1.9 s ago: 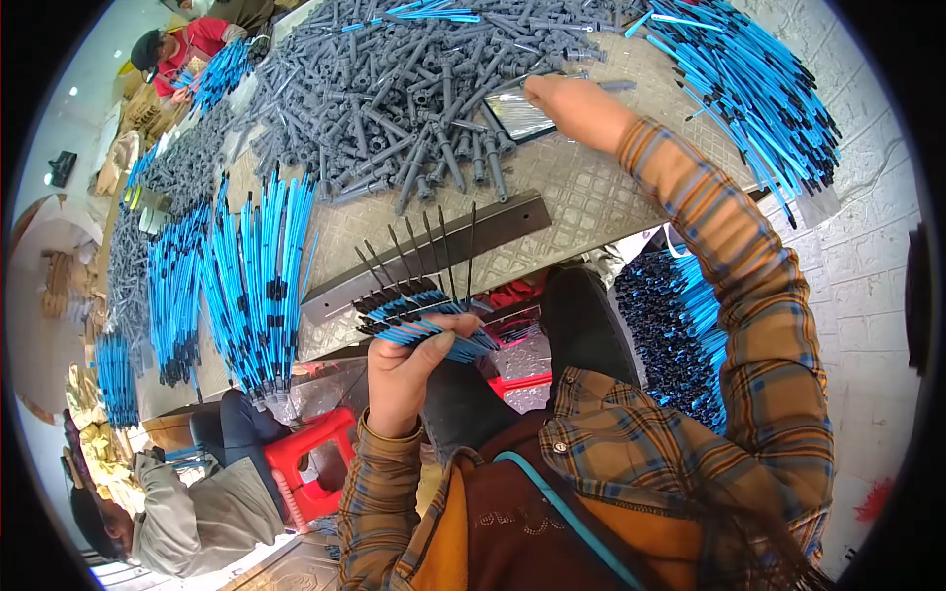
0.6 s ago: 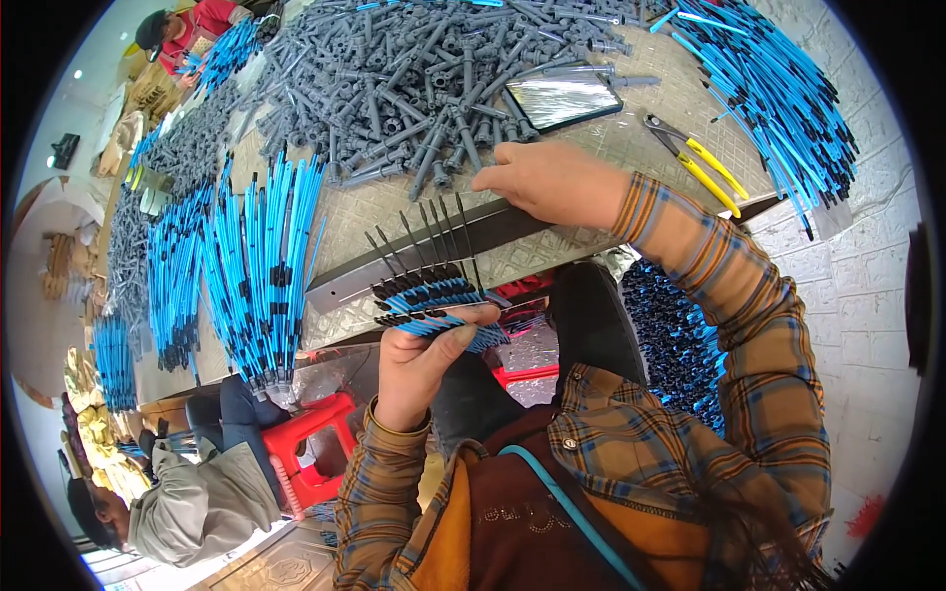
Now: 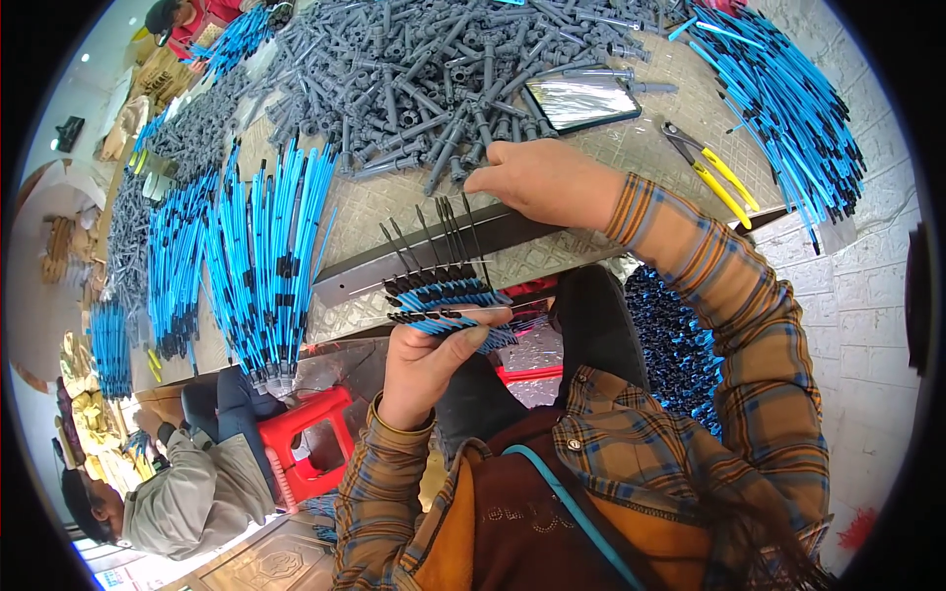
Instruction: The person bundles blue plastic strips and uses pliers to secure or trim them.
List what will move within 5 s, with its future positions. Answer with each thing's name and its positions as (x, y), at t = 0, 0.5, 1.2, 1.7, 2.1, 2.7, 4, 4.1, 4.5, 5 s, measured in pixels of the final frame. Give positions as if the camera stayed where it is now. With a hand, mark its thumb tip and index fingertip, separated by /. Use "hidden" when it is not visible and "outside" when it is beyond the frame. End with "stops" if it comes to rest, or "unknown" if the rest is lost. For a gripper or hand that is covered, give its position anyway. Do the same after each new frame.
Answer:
bundle of blue and black plastic strips: (448, 300) (432, 302) (422, 304) (448, 307) (476, 275) (547, 401) (492, 382) (491, 387) stops
left hand: (481, 335)/(488, 318) (460, 337)/(474, 321) (441, 342)/(457, 325) (462, 346)/(482, 328) (488, 328)/(503, 314) (538, 458)/(550, 445) (504, 399)/(500, 378) (503, 400)/(506, 378) (445, 405)/(418, 377) (422, 366)/(424, 358)
right hand: (501, 192)/(480, 187) (458, 205)/(444, 201) (404, 222)/(391, 213) (469, 224)/(469, 211) (524, 225)/(479, 216) (570, 348)/(561, 348) (483, 408)/(485, 388) (481, 405)/(480, 390) (465, 387)/(465, 382) (464, 394)/(468, 399)

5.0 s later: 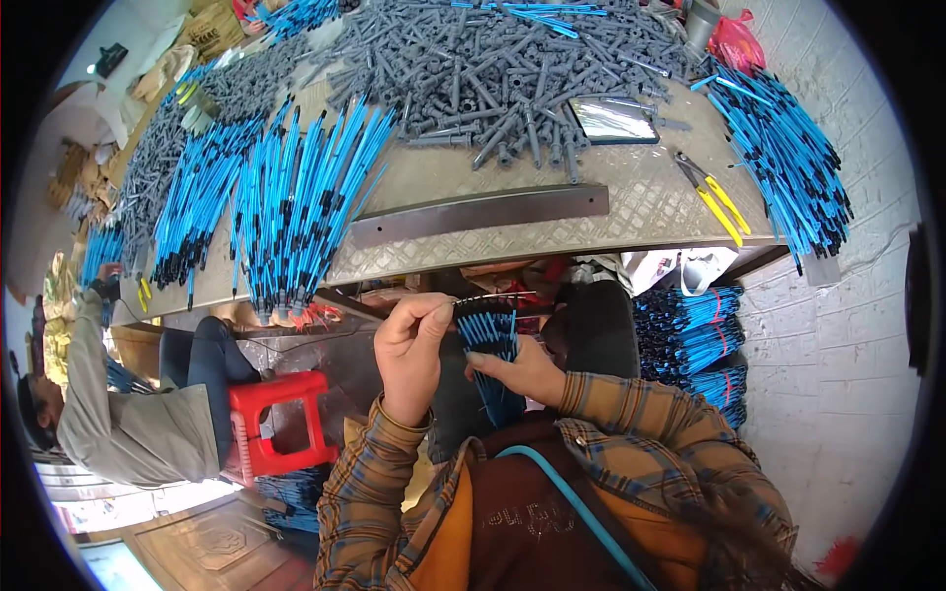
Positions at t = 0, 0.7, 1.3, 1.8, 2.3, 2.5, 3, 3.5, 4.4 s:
bundle of blue and black plastic strips: (492, 355) (509, 344) (523, 338) (524, 333) (532, 335) (520, 348) (496, 345) (497, 342) (488, 347)
gray plastic tube connector: hidden hidden hidden hidden (562, 43) (531, 94) (446, 276) (445, 283) (442, 290)
left hand: (447, 311)/(449, 305) (487, 170)/(487, 156) (543, 46)/(536, 44) (559, 67)/(562, 64) (572, 55)/(566, 39) (534, 84)/(533, 80) (426, 259)/(443, 252) (429, 267)/(447, 254) (437, 286)/(447, 269)
right hand: (472, 359)/(472, 368) (494, 346)/(487, 354) (509, 342)/(501, 346) (511, 341)/(500, 344) (520, 337)/(512, 344) (506, 344)/(500, 349) (478, 339)/(474, 342) (478, 332)/(475, 337) (470, 344)/(465, 346)

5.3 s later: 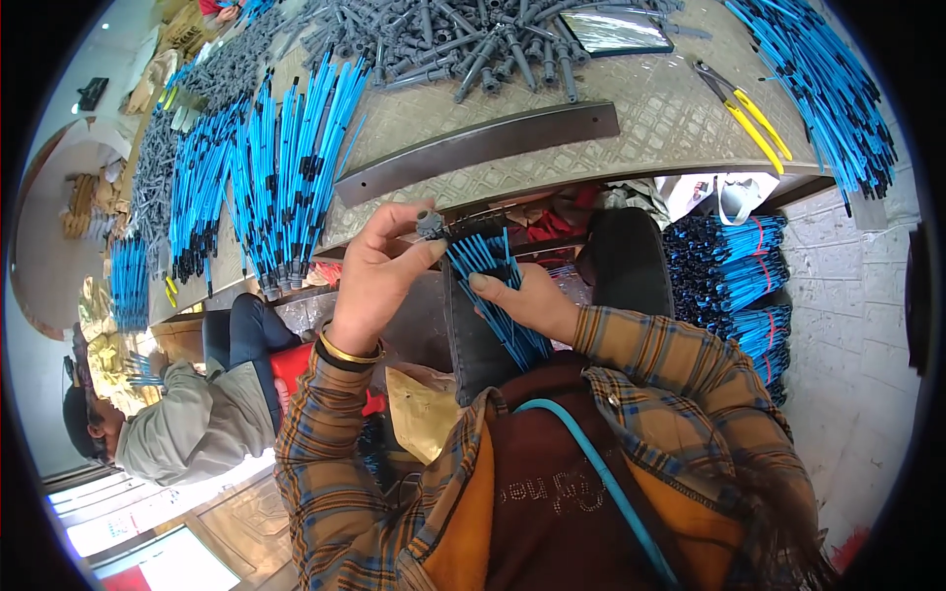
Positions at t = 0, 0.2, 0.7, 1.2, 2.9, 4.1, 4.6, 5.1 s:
bundle of blue and black plastic strips: (497, 293) (495, 293) (501, 289) (504, 292) (504, 291) (506, 287) (520, 309) (514, 305)
gray plastic tube connector: (430, 226) (431, 230) (443, 230) (451, 226) (454, 226) (458, 223) (479, 236) (476, 237)
left hand: (434, 248)/(431, 216) (436, 252)/(431, 222) (447, 254)/(436, 218) (456, 242)/(451, 210) (469, 247)/(462, 229) (466, 257)/(478, 227) (497, 257)/(493, 230) (495, 256)/(493, 224)
right hand: (476, 280)/(476, 292) (477, 272)/(472, 294) (483, 274)/(478, 281) (488, 270)/(484, 282) (499, 263)/(496, 275) (501, 269)/(489, 259) (515, 284)/(506, 263) (513, 281)/(509, 266)

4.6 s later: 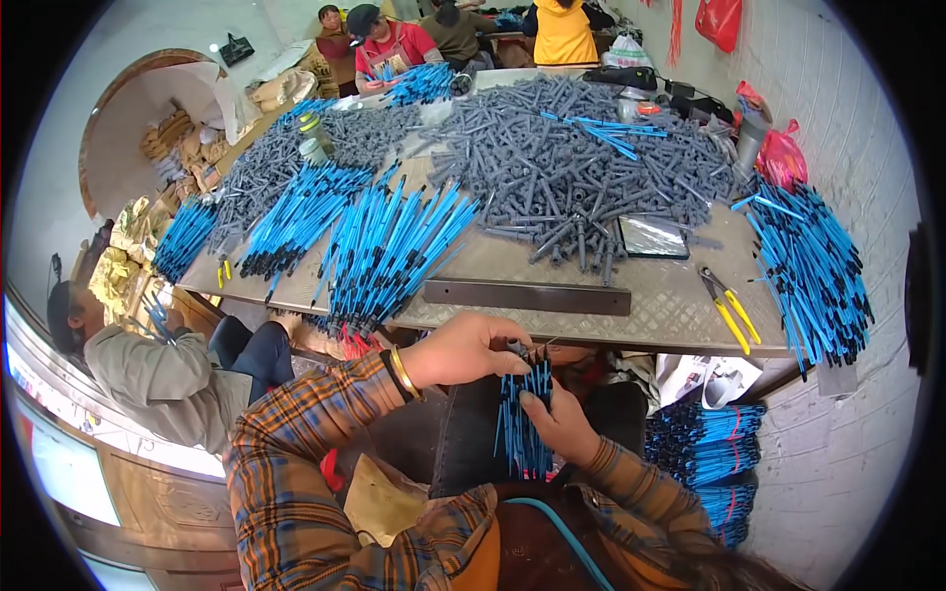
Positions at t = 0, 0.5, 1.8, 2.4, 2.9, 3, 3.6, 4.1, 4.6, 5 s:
gray plastic tube connector: (519, 352) (515, 353) (504, 347) (501, 345) (506, 360) (508, 357) (500, 343) (507, 358) stops
left hand: (526, 367)/(528, 352) (524, 368)/(528, 349) (512, 361)/(514, 349) (502, 354)/(508, 338) (519, 365)/(519, 362) (520, 362)/(521, 361) (508, 345)/(522, 345) (528, 362)/(525, 359) (521, 363)/(515, 364) (522, 360)/(516, 361)
right hand: (526, 397)/(523, 385) (526, 394)/(524, 388) (524, 389)/(524, 384) (525, 380)/(521, 398) (525, 398)/(521, 384) (527, 394)/(526, 379) (531, 379)/(533, 380) (528, 393)/(534, 388) stops

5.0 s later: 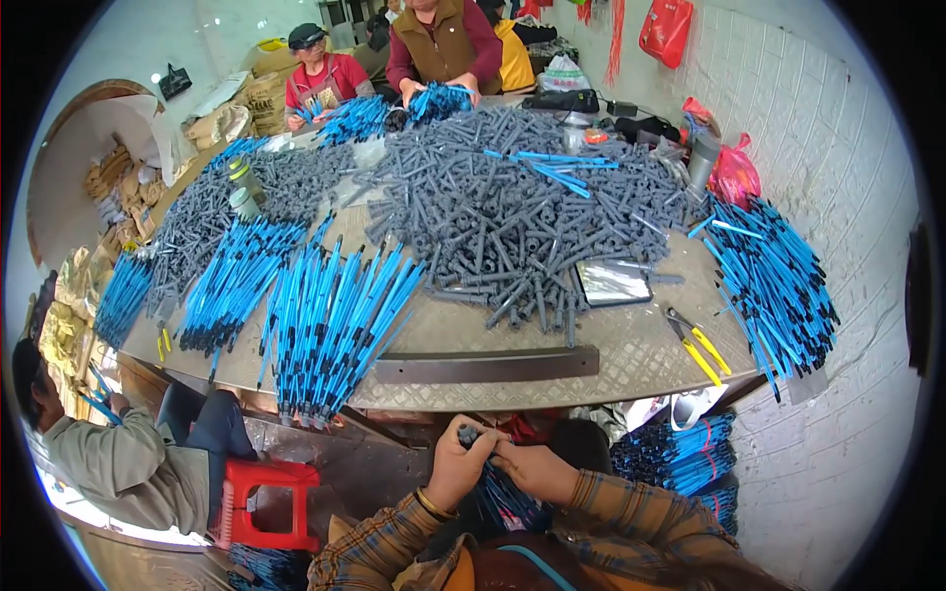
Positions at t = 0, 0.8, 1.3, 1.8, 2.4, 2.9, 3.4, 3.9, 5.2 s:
bundle of blue and black plastic strips: (506, 492) (501, 497) (503, 490) (501, 492) (512, 499) (523, 498) (541, 506) (520, 515) (512, 508)
gray plastic tube connector: (469, 436) (466, 438) (464, 437) (462, 445) (485, 458) (506, 460) (520, 465) (506, 475) (505, 466)
left hand: (490, 434)/(484, 435) (489, 436)/(482, 436) (487, 434)/(482, 436) (483, 441)/(478, 442) (505, 456)/(493, 450) (526, 461)/(516, 454) (540, 463)/(529, 458) (531, 480)/(518, 473) (526, 474)/(518, 466)
right hand: (494, 466)/(501, 460) (493, 466)/(497, 460) (509, 466)/(504, 454) (510, 476)/(507, 464) (509, 461)/(502, 436) (526, 458)/(528, 445) (548, 459)/(551, 453) (532, 471)/(525, 462) (528, 461)/(535, 452)

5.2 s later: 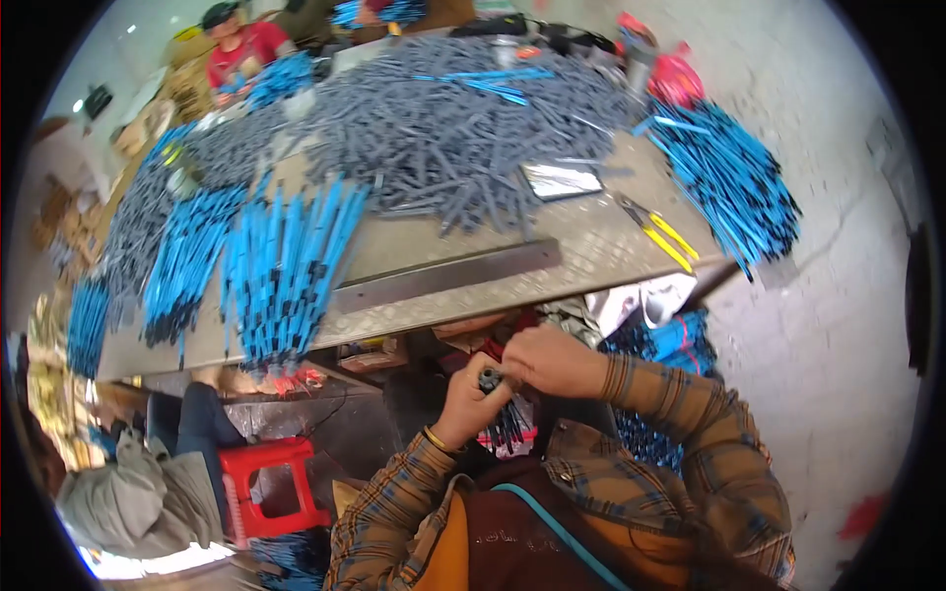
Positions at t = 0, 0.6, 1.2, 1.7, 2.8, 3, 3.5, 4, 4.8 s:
bundle of blue and black plastic strips: (506, 423) (513, 431) (515, 428) (511, 423) (520, 441) (530, 449) (533, 446) (531, 449) (544, 448)
gray plastic tube connector: (489, 380) (497, 382) (497, 388) (496, 380) (502, 389) (516, 397) (520, 391) (519, 390) (527, 399)
yellow-handled pliers: (655, 229) (654, 239) (568, 340) (559, 335) (574, 382) (588, 412) (593, 398) stops
left hand: (512, 384)/(502, 377) (512, 379)/(502, 376) (517, 389)/(507, 381) (518, 384)/(506, 374) (534, 409)/(519, 382) (546, 420)/(534, 391) (548, 418)/(537, 389) stops
right hand: (512, 368)/(516, 359) (651, 241)/(661, 234) (591, 349)/(572, 335) (589, 346)/(577, 335) (602, 423)/(579, 417) (618, 417)/(587, 431) (613, 424)/(588, 415) (607, 395)/(592, 392) (596, 417)/(593, 407)

